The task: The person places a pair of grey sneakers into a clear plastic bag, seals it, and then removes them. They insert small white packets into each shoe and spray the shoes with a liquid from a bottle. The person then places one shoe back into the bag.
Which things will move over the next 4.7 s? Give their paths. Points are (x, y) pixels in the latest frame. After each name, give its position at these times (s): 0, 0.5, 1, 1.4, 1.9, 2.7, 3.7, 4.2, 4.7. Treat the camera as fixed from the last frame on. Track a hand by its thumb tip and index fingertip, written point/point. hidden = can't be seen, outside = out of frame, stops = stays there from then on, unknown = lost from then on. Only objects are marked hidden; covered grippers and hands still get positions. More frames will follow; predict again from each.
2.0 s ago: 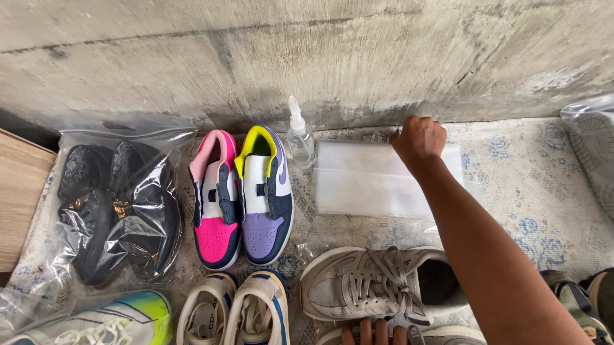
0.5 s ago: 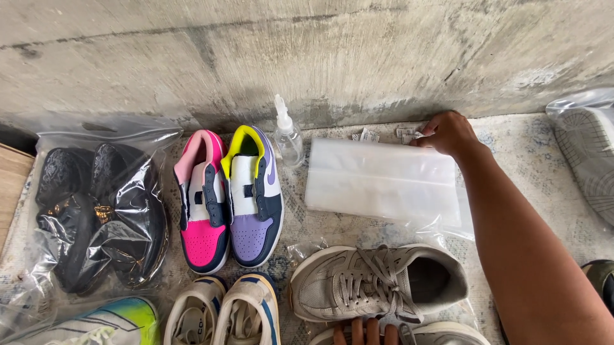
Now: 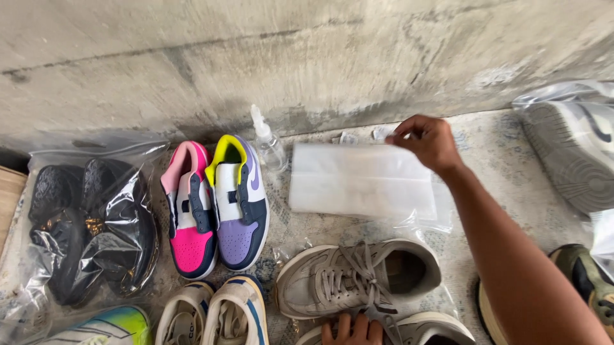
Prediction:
small white packet: (395, 140) (407, 243) outside outside outside hidden hidden hidden hidden
small white packet: hidden (420, 251) outside outside hidden hidden hidden outside outside
left hand: (368, 325)/(370, 329) outside/(385, 320) outside/(404, 335) outside outside (444, 313)/(432, 298) outside outside outside
right hand: (391, 139)/(397, 140) (417, 265)/(412, 254) outside outside outside outside outside outside outside

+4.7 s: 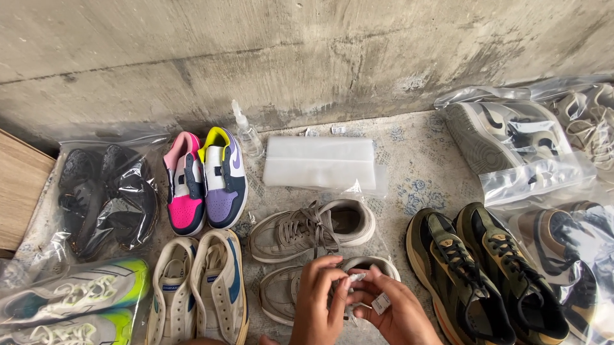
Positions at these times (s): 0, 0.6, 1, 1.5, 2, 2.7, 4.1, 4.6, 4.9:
grey sneaker: (312, 230) (312, 230) (312, 230) (312, 230) (312, 230) (312, 230) (325, 148) stops
grey sneaker: (321, 290) (321, 290) (321, 290) (321, 290) (321, 290) (321, 290) (334, 285) (325, 280) (328, 295)
small white packet: (357, 278) (353, 224) hidden hidden hidden hidden hidden hidden hidden
small white packet: (381, 303) (368, 273) (360, 255) (366, 287) hidden hidden hidden hidden hidden
left hand: (349, 285)/(347, 282) (339, 271)/(337, 264) (343, 270)/(342, 269) (361, 292)/(358, 288) (353, 283)/(344, 283) (304, 283)/(265, 271) (347, 299)/(339, 263) (337, 308)/(331, 255) (338, 321)/(336, 265)
right hand: (377, 274)/(355, 280) (360, 230)/(361, 233) (363, 263)/(351, 245) (370, 297)/(367, 282) (380, 279)/(380, 270) (381, 311)/(375, 251) (358, 168)/(364, 154) (370, 239)/(358, 199) (374, 322)/(370, 269)

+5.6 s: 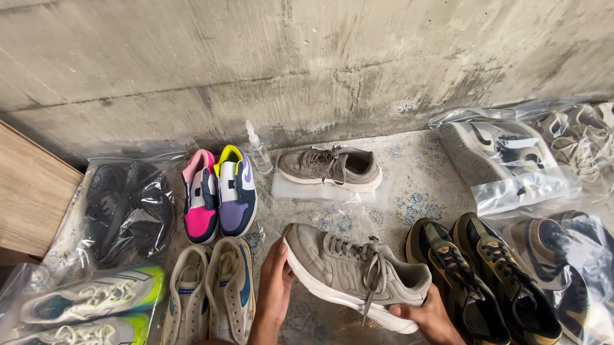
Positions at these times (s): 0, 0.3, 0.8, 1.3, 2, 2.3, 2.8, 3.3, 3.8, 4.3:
grey sneaker: (329, 168) (329, 168) (329, 168) (332, 166) (329, 194) (327, 222) (328, 228) (324, 233) stops
grey sneaker: (355, 276) (340, 272) (331, 273) (330, 278) stops
left hand: (285, 249)/(290, 233) (271, 251)/(283, 248) (288, 255)/(267, 261) (309, 257)/(274, 258) (309, 261)/(273, 258) (309, 261)/(273, 258) (307, 261)/(272, 257) (318, 257)/(278, 251) (337, 260)/(278, 245) (330, 253)/(281, 247)
right hand: (395, 312)/(397, 280) (376, 312)/(381, 256) (374, 271)/(366, 230) (360, 186)/(365, 172) (369, 207)/(370, 199) (361, 234)/(364, 225) (358, 240)/(363, 230) (290, 178)/(298, 158) (241, 145)/(255, 119) (238, 141)/(236, 124)

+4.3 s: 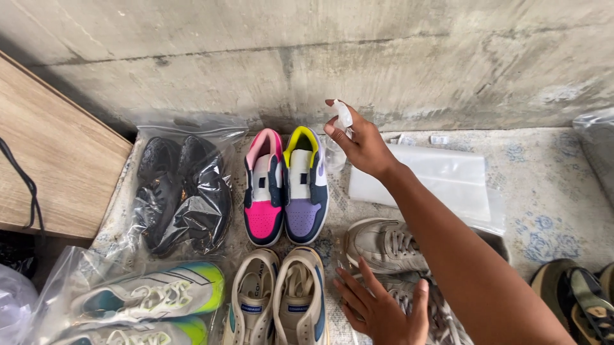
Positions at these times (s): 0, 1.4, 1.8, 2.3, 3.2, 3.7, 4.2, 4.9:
clear spray bottle: (338, 140) outside outside outside outside outside outside outside
left hand: (422, 280)/(359, 262) (302, 277)/(317, 242) (300, 271)/(333, 230) (302, 271)/(337, 229) (303, 268)/(341, 228) stops
right hand: (329, 130)/(327, 104) outside outside/(547, 334) outside outside outside outside outside

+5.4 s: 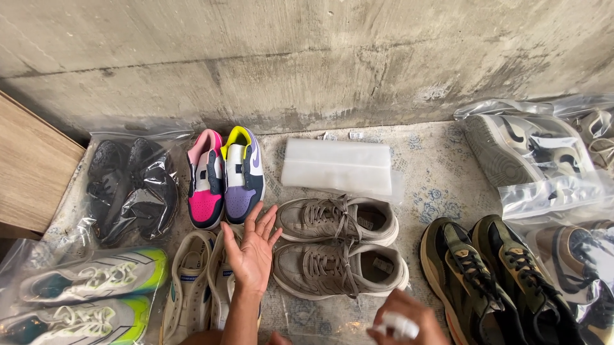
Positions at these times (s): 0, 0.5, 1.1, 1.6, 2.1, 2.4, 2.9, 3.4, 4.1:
clear spray bottle: (396, 331) (380, 334) (399, 280) (305, 209) (318, 196) (330, 196) (312, 212) (279, 146) (265, 135)
left hand: (225, 228)/(265, 200) (280, 236)/(310, 210) (381, 329)/(388, 286) (311, 229)/(289, 208) (313, 230)/(288, 205) (324, 238)/(301, 200) (277, 222)/(298, 217) (264, 224)/(285, 218) (262, 227)/(289, 218)
right hand: (372, 330)/(382, 322) (358, 335)/(368, 331) (387, 261)/(384, 247) (299, 208)/(297, 166) (322, 156)/(310, 153) (335, 154)/(331, 135) (325, 185)/(322, 165) (274, 140)/(273, 127) (276, 126)/(264, 101)

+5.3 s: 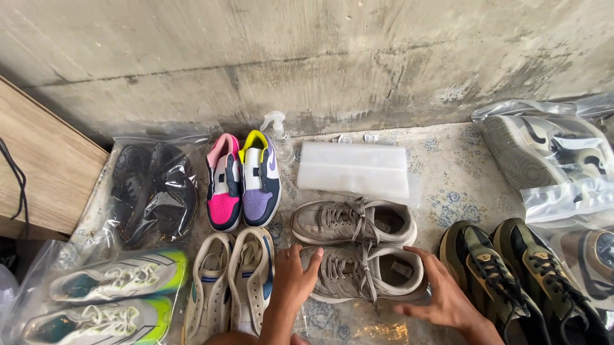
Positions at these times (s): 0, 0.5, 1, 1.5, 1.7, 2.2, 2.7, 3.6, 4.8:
grey sneaker: (353, 222) (354, 226) (366, 180) (360, 156) stops
grey sneaker: (358, 274) (358, 274) (358, 274) (366, 276) (366, 277) (361, 276) (390, 291) (435, 245) (443, 242)
clear plastic zip bag: (358, 268) (358, 268) (358, 268) (358, 268) (358, 268) (358, 268) (358, 268) (358, 266) (329, 248)
left hand: (319, 252)/(300, 250) (336, 301)/(302, 248) (342, 308)/(331, 237) (348, 308)/(350, 249) (343, 303)/(349, 251) (346, 309)/(345, 250) (369, 325)/(357, 241) (315, 232)/(316, 224) (362, 302)/(364, 301)
right hand: (402, 303)/(407, 247) (405, 253)/(394, 232) (418, 199)/(412, 192) (401, 174)/(401, 161) (398, 181)/(401, 150) (406, 313)/(404, 249) (435, 342)/(434, 277) (461, 296)/(473, 268) (464, 294)/(475, 268)

